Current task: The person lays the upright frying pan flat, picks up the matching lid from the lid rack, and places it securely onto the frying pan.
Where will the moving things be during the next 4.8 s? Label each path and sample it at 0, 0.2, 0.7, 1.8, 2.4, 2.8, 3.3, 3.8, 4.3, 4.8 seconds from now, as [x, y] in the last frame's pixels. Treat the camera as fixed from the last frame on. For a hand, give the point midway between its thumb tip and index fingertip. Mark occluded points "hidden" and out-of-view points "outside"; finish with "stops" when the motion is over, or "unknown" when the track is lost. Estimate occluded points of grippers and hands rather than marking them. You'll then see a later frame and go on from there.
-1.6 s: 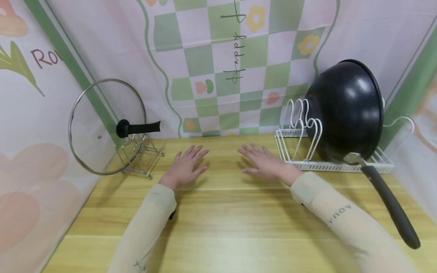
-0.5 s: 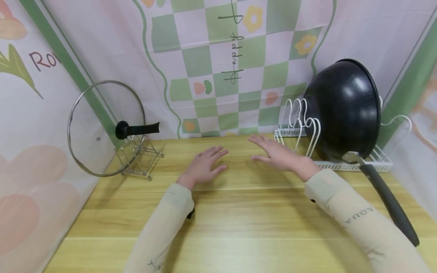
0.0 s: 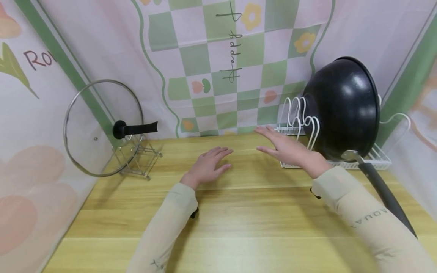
left hand: [241, 158] [243, 156] [251, 157] [266, 160] [271, 159] [279, 158] [287, 159] [299, 160] stops
right hand: [265, 138] [268, 135] [279, 127] [299, 117] [304, 118] stops

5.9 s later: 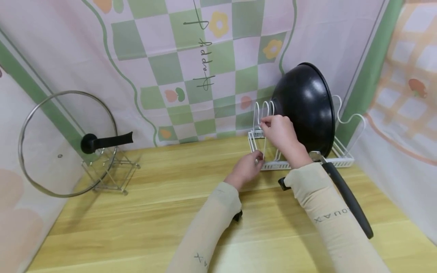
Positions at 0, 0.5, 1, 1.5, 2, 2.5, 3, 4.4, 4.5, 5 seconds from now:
black frying pan: [306, 113] [302, 113] [299, 113] [295, 113] [293, 113] [291, 113] [289, 113] [284, 114] stops
white wire pan rack: [298, 146] [296, 146] [294, 147] [292, 147] [290, 146] [289, 146] [288, 146] [284, 147] stops
left hand: [273, 160] [270, 159] [267, 159] [264, 159] [262, 158] [261, 159] [259, 159] [254, 159] stops
right hand: [270, 122] [266, 122] [262, 123] [259, 123] [257, 123] [255, 123] [252, 123] [247, 122] stops

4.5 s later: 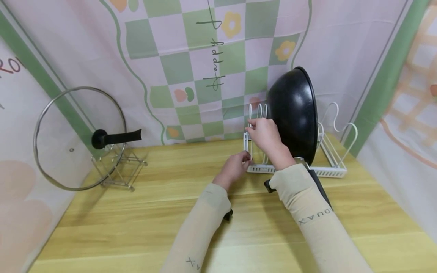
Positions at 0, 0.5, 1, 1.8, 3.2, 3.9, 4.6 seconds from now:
black frying pan: [294, 116] [292, 116] [290, 117] [287, 117] [281, 117] stops
left hand: [261, 161] [259, 161] [258, 161] [256, 160] [251, 158] stops
right hand: [256, 123] [254, 123] [253, 124] [251, 124] [248, 120] stops

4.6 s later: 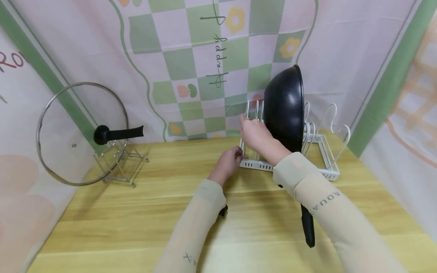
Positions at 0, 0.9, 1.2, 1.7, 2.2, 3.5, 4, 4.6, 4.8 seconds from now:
left hand: [253, 156] [253, 154] [253, 158] [254, 157] [254, 157] [257, 161] [280, 175] [313, 208] [319, 212]
right hand: [250, 120] [250, 140] [251, 147] [256, 155] [271, 167] [314, 170] [310, 174] [304, 174] [302, 173]

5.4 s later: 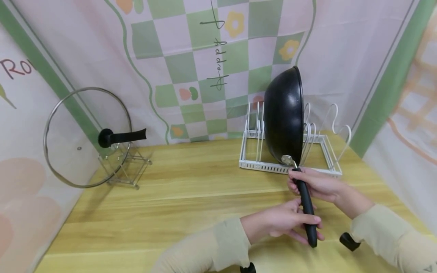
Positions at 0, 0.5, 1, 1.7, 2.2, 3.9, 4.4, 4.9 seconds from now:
black frying pan: [285, 116] [284, 116] [284, 116] [285, 116] [285, 113] [292, 96] [294, 89] [292, 80]
left hand: [328, 215] [330, 216] [330, 217] [327, 218] [324, 215] [314, 205] stops
right hand: [300, 178] [300, 178] [300, 179] [299, 183] [298, 181] [294, 171] unknown

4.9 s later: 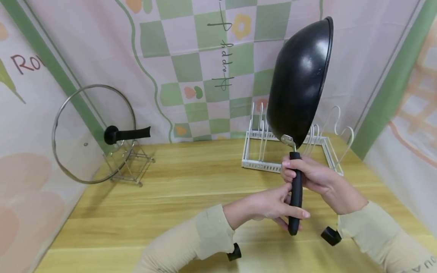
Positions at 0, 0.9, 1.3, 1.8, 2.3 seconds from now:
black frying pan: [298, 84] [290, 73] [286, 69] [281, 65] [271, 63]
left hand: [315, 204] [312, 198] [310, 195] [306, 193] [303, 192]

